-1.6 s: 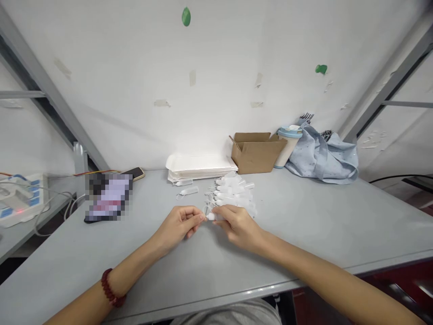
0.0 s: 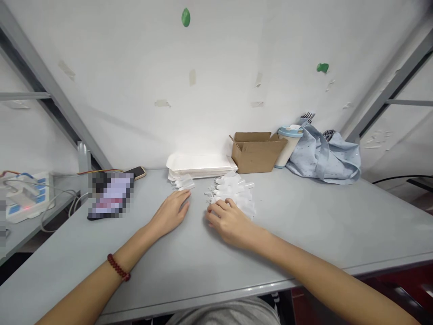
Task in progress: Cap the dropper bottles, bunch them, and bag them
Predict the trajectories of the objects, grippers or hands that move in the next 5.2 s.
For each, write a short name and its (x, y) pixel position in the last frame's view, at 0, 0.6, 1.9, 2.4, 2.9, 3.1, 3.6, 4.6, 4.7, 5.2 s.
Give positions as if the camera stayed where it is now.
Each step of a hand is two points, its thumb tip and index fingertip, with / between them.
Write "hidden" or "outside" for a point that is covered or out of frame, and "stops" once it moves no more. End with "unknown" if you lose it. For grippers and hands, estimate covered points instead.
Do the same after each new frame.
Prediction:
small clear dropper bottle: hidden (212, 209) (220, 202) (219, 202) (218, 203) (217, 204) (216, 204) (213, 214) (213, 213) (217, 205)
left hand: (189, 203)/(194, 196) (190, 202)/(196, 199) (201, 205)/(208, 210) (200, 203)/(204, 209) (204, 210)/(207, 211) (204, 211)/(209, 212) (204, 212)/(208, 213) (204, 218)/(204, 232) (205, 219)/(203, 233) (207, 215)/(207, 214)
right hand: (212, 222)/(210, 221) (208, 231)/(206, 224) (224, 190)/(226, 192) (224, 192)/(226, 194) (221, 194)/(224, 196) (220, 195)/(222, 198) (219, 196)/(222, 199) (213, 210)/(209, 214) (213, 211)/(209, 215) (217, 201)/(214, 204)

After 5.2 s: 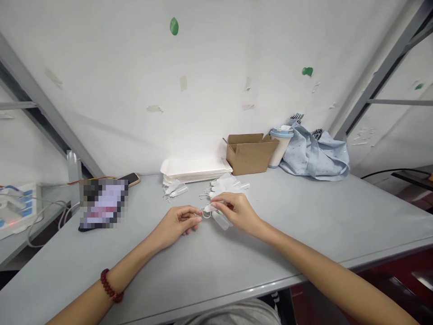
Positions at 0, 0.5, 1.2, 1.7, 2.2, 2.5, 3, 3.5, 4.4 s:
small clear dropper bottle: (212, 208) (209, 213) (208, 213) (181, 192) (181, 198) stops
left hand: (203, 219)/(203, 218) (201, 219)/(199, 229) (201, 217)/(199, 227) (175, 196)/(173, 204) (173, 194)/(169, 196) (186, 206)/(185, 207) (191, 205)/(191, 201) (194, 207)/(193, 208) (198, 215)/(201, 219)
right hand: (212, 203)/(209, 207) (210, 209)/(206, 213) (209, 211)/(206, 212) (214, 212)/(206, 203) (216, 211)/(209, 211) (217, 210)/(210, 206) (219, 202)/(209, 199) stops

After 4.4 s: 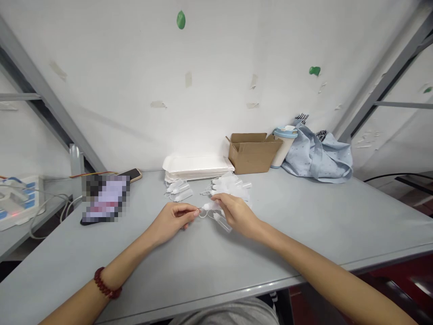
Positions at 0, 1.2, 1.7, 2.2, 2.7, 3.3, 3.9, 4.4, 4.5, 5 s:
small clear dropper bottle: (212, 206) (211, 208) (210, 211) (211, 214) (211, 209) (209, 204) (208, 210) (207, 212) (207, 211) (207, 207)
left hand: (200, 213)/(202, 217) (199, 213)/(202, 217) (199, 215)/(203, 221) (201, 219)/(201, 231) (201, 213)/(203, 224) (196, 206)/(194, 218) (197, 210)/(194, 222) (197, 213)/(194, 226) (197, 213)/(194, 226) (197, 208)/(195, 217)
right hand: (220, 202)/(211, 201) (221, 207)/(211, 205) (222, 212)/(209, 209) (225, 214)/(209, 211) (219, 206)/(211, 207) (214, 207)/(213, 202) (214, 209)/(211, 210) (213, 210)/(210, 212) (213, 210)/(210, 211) (214, 205)/(210, 207)

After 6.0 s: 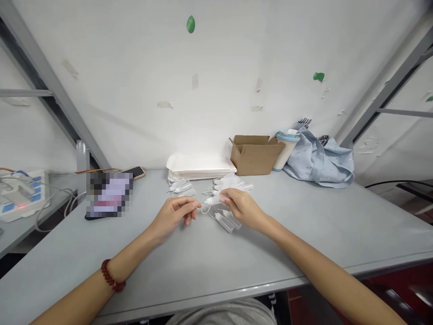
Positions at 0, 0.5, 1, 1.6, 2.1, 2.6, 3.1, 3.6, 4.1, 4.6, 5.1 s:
small clear dropper bottle: (214, 200) (211, 204) (184, 184) (190, 190) hidden hidden hidden hidden hidden hidden hidden
small clear dropper bottle: (225, 222) (225, 222) (220, 221) (217, 213) (214, 219) (214, 219) (213, 219) (213, 220) (213, 222) stops
left hand: (198, 203)/(199, 211) (199, 205)/(196, 216) (181, 191)/(178, 189) (195, 200)/(198, 205) (199, 208)/(201, 211) (202, 211)/(200, 220) (202, 213)/(201, 221) (203, 214)/(201, 223) (204, 217)/(202, 227) stops
right hand: (222, 197)/(220, 199) (217, 204)/(216, 201) (214, 236)/(214, 212) (215, 219)/(215, 212) (213, 225)/(212, 219) (212, 226)/(212, 219) (212, 226)/(212, 219) (212, 227)/(212, 220) (212, 229)/(213, 225) stops

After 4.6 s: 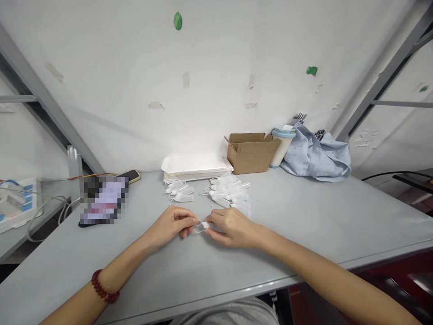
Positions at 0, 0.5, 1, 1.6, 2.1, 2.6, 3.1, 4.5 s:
small clear dropper bottle: (209, 225) (209, 225) (209, 224) (208, 223) (209, 226) (207, 223) (209, 229) (199, 208)
left hand: (199, 219)/(199, 229) (199, 220)/(198, 230) (197, 219)/(198, 229) (200, 217)/(195, 229) (202, 220)/(198, 231) (196, 202)/(199, 220) (202, 224)/(196, 231) (188, 202)/(185, 213)
right hand: (207, 232)/(208, 226) (207, 232)/(207, 227) (207, 230)/(207, 225) (207, 229)/(207, 225) (206, 231)/(208, 230) (205, 227)/(206, 224) (205, 232)/(206, 230) (208, 216)/(211, 210)

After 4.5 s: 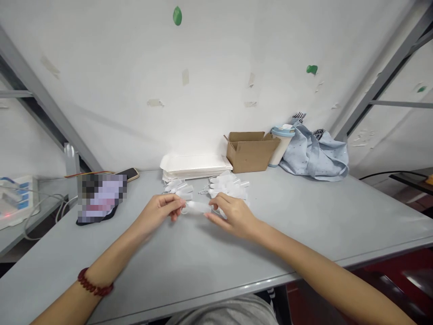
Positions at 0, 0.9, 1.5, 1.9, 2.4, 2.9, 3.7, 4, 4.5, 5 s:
small clear dropper bottle: (198, 207) (184, 189) hidden hidden hidden hidden hidden hidden hidden hidden
small clear dropper bottle: hidden (219, 213) (214, 215) (213, 213) (212, 214) (208, 220) (207, 221) (207, 222) (206, 225) (206, 220)
left hand: (187, 200)/(183, 211) (174, 188)/(174, 191) (197, 209)/(198, 215) (198, 217)/(199, 220) (195, 208)/(191, 217) (199, 218)/(196, 225) (200, 217)/(199, 223) (201, 218)/(199, 225) (201, 220)/(199, 228) (197, 215)/(194, 222)
right hand: (207, 215)/(210, 209) (220, 217)/(220, 212) (211, 219)/(211, 214) (209, 216)/(210, 213) (208, 217)/(209, 214) (207, 223)/(206, 218) (206, 225)/(206, 221) (206, 225)/(205, 223) (205, 226)/(202, 224) (202, 225)/(201, 214)

